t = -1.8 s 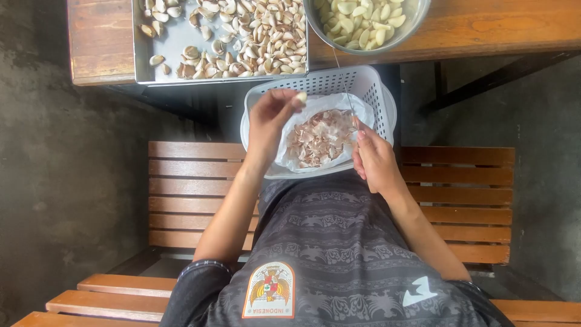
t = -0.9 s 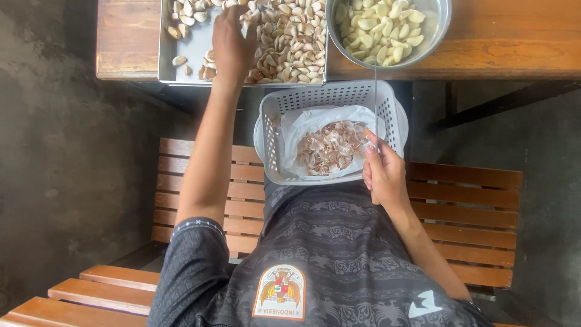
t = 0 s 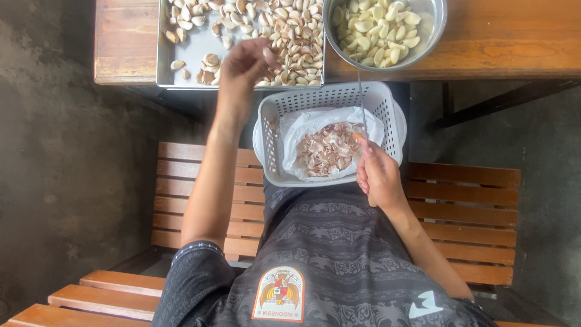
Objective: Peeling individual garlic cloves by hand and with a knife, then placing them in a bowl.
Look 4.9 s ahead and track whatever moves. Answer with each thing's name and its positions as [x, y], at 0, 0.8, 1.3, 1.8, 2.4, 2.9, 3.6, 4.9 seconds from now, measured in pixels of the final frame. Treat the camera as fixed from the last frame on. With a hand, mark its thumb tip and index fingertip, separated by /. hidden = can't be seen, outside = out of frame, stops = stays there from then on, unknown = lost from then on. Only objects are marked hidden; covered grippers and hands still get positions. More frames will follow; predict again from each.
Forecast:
kitchen knife with wooden handle: [365, 129] [337, 127] [338, 124] [341, 119] [348, 122] [344, 122] [344, 124] [332, 130]
garlic clove: [269, 55] [337, 140] [342, 140] [340, 140] [336, 139] [338, 135] [325, 134] [329, 138]
left hand: [273, 58]/[268, 48] [341, 145]/[334, 138] [338, 146]/[337, 145] [335, 148]/[339, 148] [340, 144]/[331, 141] [338, 144]/[338, 133] [328, 136]/[326, 129] [335, 144]/[330, 132]
right hand: [366, 149]/[353, 134] [355, 158]/[345, 136] [356, 158]/[346, 137] [354, 151]/[344, 133] [358, 142]/[345, 153] [354, 147]/[340, 133] [355, 148]/[345, 135] [347, 153]/[336, 136]

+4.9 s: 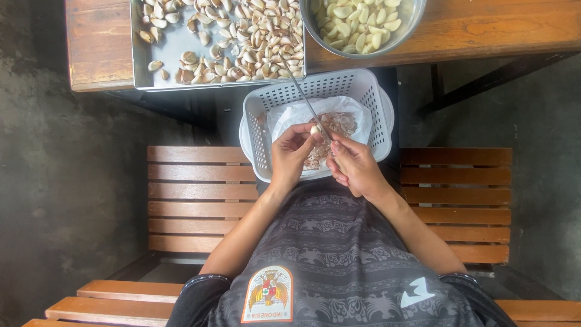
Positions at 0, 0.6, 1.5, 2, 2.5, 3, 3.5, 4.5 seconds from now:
kitchen knife with wooden handle: [318, 122] [319, 123] [320, 123] [333, 118] [313, 125] [318, 120] [325, 121] [324, 119]
garlic clove: [315, 131] [307, 126] [313, 132] [302, 127] [315, 136] [312, 137] [310, 133] [310, 128]
left hand: [322, 136]/[316, 124] [307, 129]/[307, 120] [317, 132]/[311, 127] [307, 131]/[302, 120] [321, 141]/[313, 133] [319, 140]/[311, 131] [312, 137]/[310, 128] [310, 135]/[305, 128]

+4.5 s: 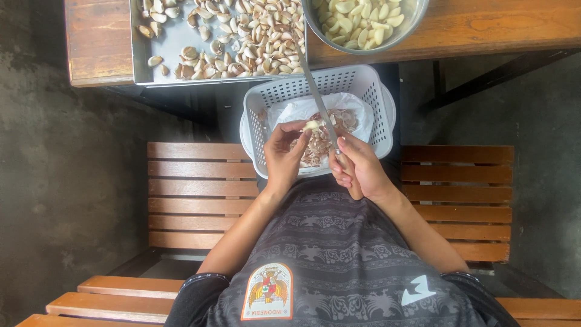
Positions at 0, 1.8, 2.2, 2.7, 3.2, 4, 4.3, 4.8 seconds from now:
kitchen knife with wooden handle: [325, 116] [319, 126] [316, 123] [325, 127] [324, 121] [322, 118] [324, 115] [329, 113]
garlic clove: hidden hidden hidden [255, 77] [316, 124] [322, 128] stops
left hand: [311, 132]/[305, 125] [178, 10]/outside [203, 9]/outside [256, 80]/[256, 69] [318, 133]/[313, 119] [321, 136]/[318, 124] [323, 134]/[324, 126] [322, 134]/[325, 128]
right hand: [339, 139]/[323, 131] [332, 145]/[321, 137] [333, 146]/[321, 140] [337, 141]/[320, 149] [342, 148]/[327, 125] stops

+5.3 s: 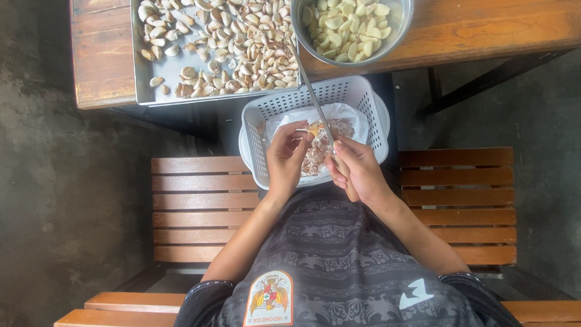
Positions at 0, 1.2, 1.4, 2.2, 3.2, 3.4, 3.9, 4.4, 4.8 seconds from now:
kitchen knife with wooden handle: [322, 118] [324, 121] [325, 122] [306, 136] [308, 135] [308, 134] [308, 134] [310, 131] [315, 124]
left hand: [309, 134]/[305, 124] [304, 132]/[307, 125] [298, 132]/[305, 123] [309, 142]/[311, 131] [309, 142]/[312, 133] [309, 142]/[312, 132] [310, 141]/[313, 132] [320, 144]/[313, 130] [310, 143]/[309, 131]
right hand: [335, 144]/[321, 133] [336, 147]/[323, 135] [338, 148]/[325, 138] [329, 160]/[317, 139] [332, 159]/[318, 138] [333, 158]/[318, 137] [333, 157]/[318, 136] [332, 156]/[319, 138] [334, 152]/[323, 132]

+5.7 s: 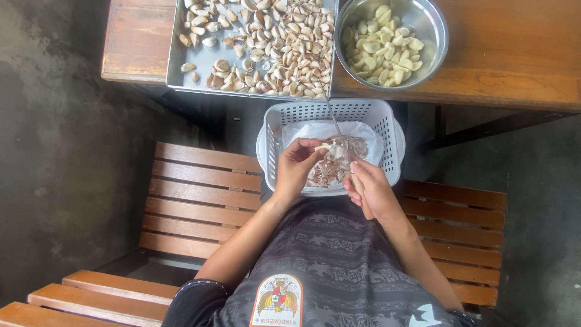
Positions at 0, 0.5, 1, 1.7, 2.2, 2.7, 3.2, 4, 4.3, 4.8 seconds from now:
kitchen knife with wooden handle: [341, 140] [333, 147] [339, 139] [342, 145] [353, 156] [335, 152] [351, 150] [332, 152] [326, 152] [339, 146]
garlic clove: [323, 148] [329, 155] [332, 154] [333, 157] [333, 161] [330, 158] [326, 153] [328, 155] [328, 156] [332, 160]
left hand: [328, 152]/[322, 144] [333, 159]/[326, 151] [332, 156]/[328, 146] [337, 161]/[327, 136] [335, 167]/[322, 140] [333, 165]/[323, 141] [327, 158]/[323, 142] [328, 161]/[322, 143] [329, 161]/[322, 141] [330, 166]/[326, 140]
right hand: [353, 165]/[343, 152] [346, 170]/[335, 151] [352, 168]/[341, 148] [353, 172]/[345, 150] [362, 173]/[352, 147] [356, 178]/[346, 156] [362, 169]/[351, 151] [350, 175]/[338, 152] [347, 176]/[333, 157] [356, 170]/[344, 152]

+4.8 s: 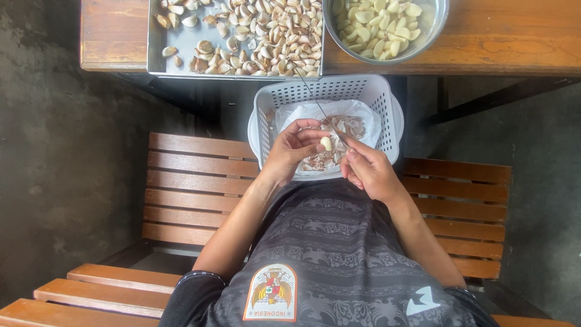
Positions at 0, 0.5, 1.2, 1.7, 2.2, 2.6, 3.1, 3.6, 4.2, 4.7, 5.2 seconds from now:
kitchen knife with wooden handle: [333, 128] [335, 130] [337, 135] [335, 137] [338, 136] [336, 135] [333, 136] [346, 130] [329, 122] [326, 122] [329, 117]
garlic clove: [326, 144] [334, 60] hidden hidden hidden hidden hidden hidden hidden hidden hidden
garlic clove: hidden hidden hidden hidden hidden hidden [234, 14] [286, 78] [321, 115] [331, 119] [334, 123]
left hand: [324, 149]/[319, 122] [338, 65]/[335, 42] [162, 19]/outside [215, 6]/outside unknown
right hand: [351, 152]/[338, 134] [348, 151]/[341, 135] [338, 162]/[330, 163] [334, 163]/[332, 161] [341, 164]/[335, 160] [340, 163]/[332, 162] [338, 163]/[327, 153] [345, 155]/[338, 138] [347, 155]/[342, 118] [343, 156]/[339, 119] [344, 149]/[338, 120]

